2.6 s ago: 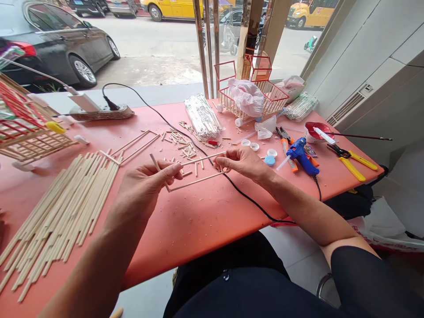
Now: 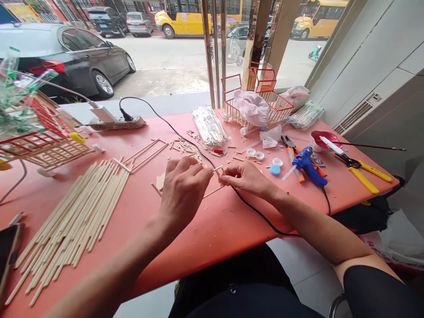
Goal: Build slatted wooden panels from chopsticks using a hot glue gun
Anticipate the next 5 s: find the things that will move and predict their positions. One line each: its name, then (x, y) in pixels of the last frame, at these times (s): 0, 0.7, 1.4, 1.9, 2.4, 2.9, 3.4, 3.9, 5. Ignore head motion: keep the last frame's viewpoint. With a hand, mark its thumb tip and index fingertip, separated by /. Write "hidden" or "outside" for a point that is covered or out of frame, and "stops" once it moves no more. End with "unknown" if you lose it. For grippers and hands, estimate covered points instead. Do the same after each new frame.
rectangular chopstick frame: (201, 184) (199, 193) (193, 191) (193, 194) (195, 197) (196, 198) (195, 198) (194, 198) (184, 191)
left hand: (211, 172)/(210, 178) (210, 178)/(207, 188) (202, 176)/(197, 189) (204, 176)/(202, 188) (208, 177)/(205, 188) (207, 178)/(204, 190) (207, 178)/(204, 189) (206, 177)/(203, 188) (191, 171)/(193, 180)
right hand: (219, 179)/(224, 186) (215, 184)/(219, 191) (243, 155)/(242, 156) (233, 158)/(233, 158) (219, 172)/(222, 175) (219, 173)/(222, 177) (218, 174)/(223, 177) (217, 174)/(222, 177) (215, 177)/(225, 179)

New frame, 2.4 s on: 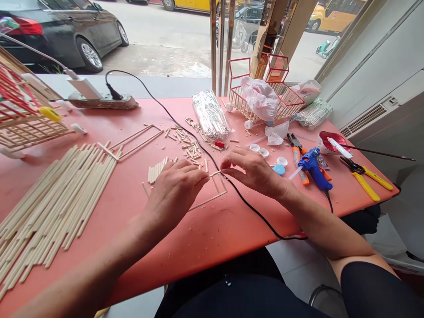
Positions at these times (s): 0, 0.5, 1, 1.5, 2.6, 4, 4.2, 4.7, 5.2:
rectangular chopstick frame: (193, 194) (193, 196) (193, 196) (192, 196) (181, 187) (195, 195) (195, 196) (187, 192) (187, 190)
left hand: (208, 174)/(204, 184) (207, 174)/(203, 187) (207, 174)/(203, 186) (206, 174)/(202, 185) (190, 165)/(191, 175) (210, 174)/(206, 184) (210, 175)/(206, 186) (204, 169)/(201, 180) (203, 168)/(200, 178)
right hand: (222, 169)/(225, 173) (221, 170)/(224, 175) (220, 171)/(225, 175) (219, 172)/(224, 175) (217, 175)/(227, 177) (214, 181)/(218, 187) (215, 182)/(219, 189) (213, 183)/(220, 189) (212, 179)/(214, 189)

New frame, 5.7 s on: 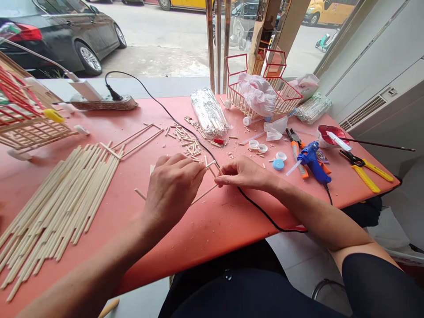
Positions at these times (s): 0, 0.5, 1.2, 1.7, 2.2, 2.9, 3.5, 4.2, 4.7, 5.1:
rectangular chopstick frame: (189, 188) (198, 194) (191, 189) (195, 190) (192, 189) (196, 190) (207, 156) (196, 190) (202, 197) (200, 198)
short chopstick piece: hidden hidden hidden hidden hidden hidden (247, 167) (247, 167) (244, 165) (220, 170)
left hand: (204, 166)/(202, 177) (213, 172)/(210, 182) (206, 166)/(203, 179) (211, 171)/(207, 181) (208, 167)/(204, 179) (212, 170)/(208, 180) unknown
right hand: (214, 181)/(222, 187) (209, 176)/(218, 180) (213, 182)/(220, 189) (213, 174)/(219, 182) (214, 182)/(223, 190) (214, 177)/(219, 183) (230, 154)/(239, 159) (246, 153)/(249, 160) (248, 162)/(250, 165) (227, 171)/(233, 175)

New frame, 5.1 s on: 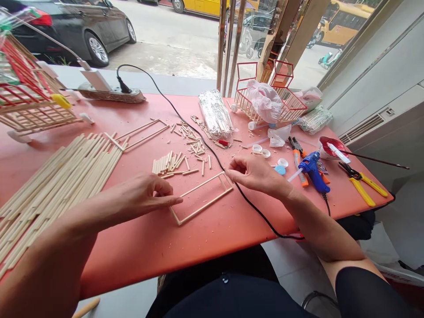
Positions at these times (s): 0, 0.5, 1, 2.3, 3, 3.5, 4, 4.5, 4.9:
blue hot glue gun: (312, 168) (312, 168) (312, 168) (312, 168) (312, 168) (312, 168) (312, 168) (308, 167) (326, 164)
short chopstick piece: (224, 170) (213, 181) hidden hidden hidden (210, 178) (221, 181) (217, 178) (215, 178)
left hand: (183, 199)/(159, 207) (187, 187)/(181, 190) (208, 197)/(212, 195) (205, 202)/(216, 198) (206, 204)/(216, 199) (210, 187)/(210, 175) (226, 180)/(218, 174) (220, 173)/(215, 179) (218, 175)/(212, 179)
right hand: (230, 172)/(235, 178) (215, 183)/(217, 187) (214, 183)/(219, 186) (213, 183)/(221, 187) (214, 182)/(222, 187) (214, 176)/(220, 183) (232, 164)/(235, 168) (309, 177)/(316, 170) (317, 170)/(324, 164)

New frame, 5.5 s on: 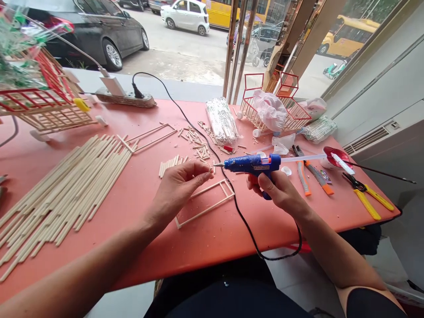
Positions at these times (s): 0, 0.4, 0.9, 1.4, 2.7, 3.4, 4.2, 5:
blue hot glue gun: (255, 166) (255, 167) (254, 168) (254, 168) (256, 168) (257, 169) (263, 165) (264, 165)
short chopstick piece: (212, 170) (213, 172) (212, 173) (213, 173) (214, 172) (213, 172) (213, 171) (201, 163)
left hand: (216, 173)/(211, 176) (217, 175)/(212, 177) (217, 176)/(210, 178) (221, 175)/(211, 177) (221, 175)/(219, 177) (224, 175)/(215, 176) (218, 172)/(213, 175) (206, 162)/(202, 156)
right hand: (256, 174)/(251, 186) (256, 176)/(252, 188) (254, 178)/(254, 188) (255, 178)/(254, 189) (257, 179)/(258, 192) (257, 180)/(258, 192) (262, 175)/(257, 187) (262, 173)/(256, 186)

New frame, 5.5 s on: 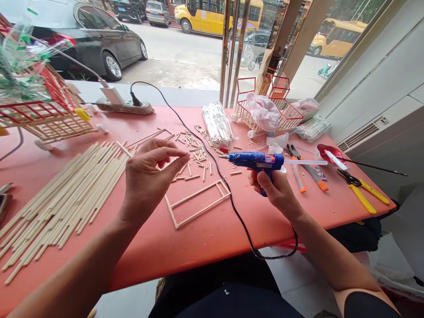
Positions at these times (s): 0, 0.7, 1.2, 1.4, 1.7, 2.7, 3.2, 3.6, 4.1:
blue hot glue gun: (259, 163) (250, 169) (250, 169) (251, 169) (250, 169) (250, 170) (248, 172) (246, 173) (244, 175)
short chopstick piece: (187, 156) (208, 171) (208, 171) (209, 171) (208, 171) (208, 172) (208, 172) (209, 170) (166, 147)
left hand: (190, 157)/(190, 157) (206, 174)/(208, 174) (206, 174)/(208, 175) (207, 174)/(209, 175) (207, 174)/(209, 175) (207, 174)/(210, 177) (206, 174)/(210, 175) (207, 174)/(209, 175) (175, 143)/(166, 140)
right hand: (258, 172)/(252, 184) (250, 179)/(250, 191) stops

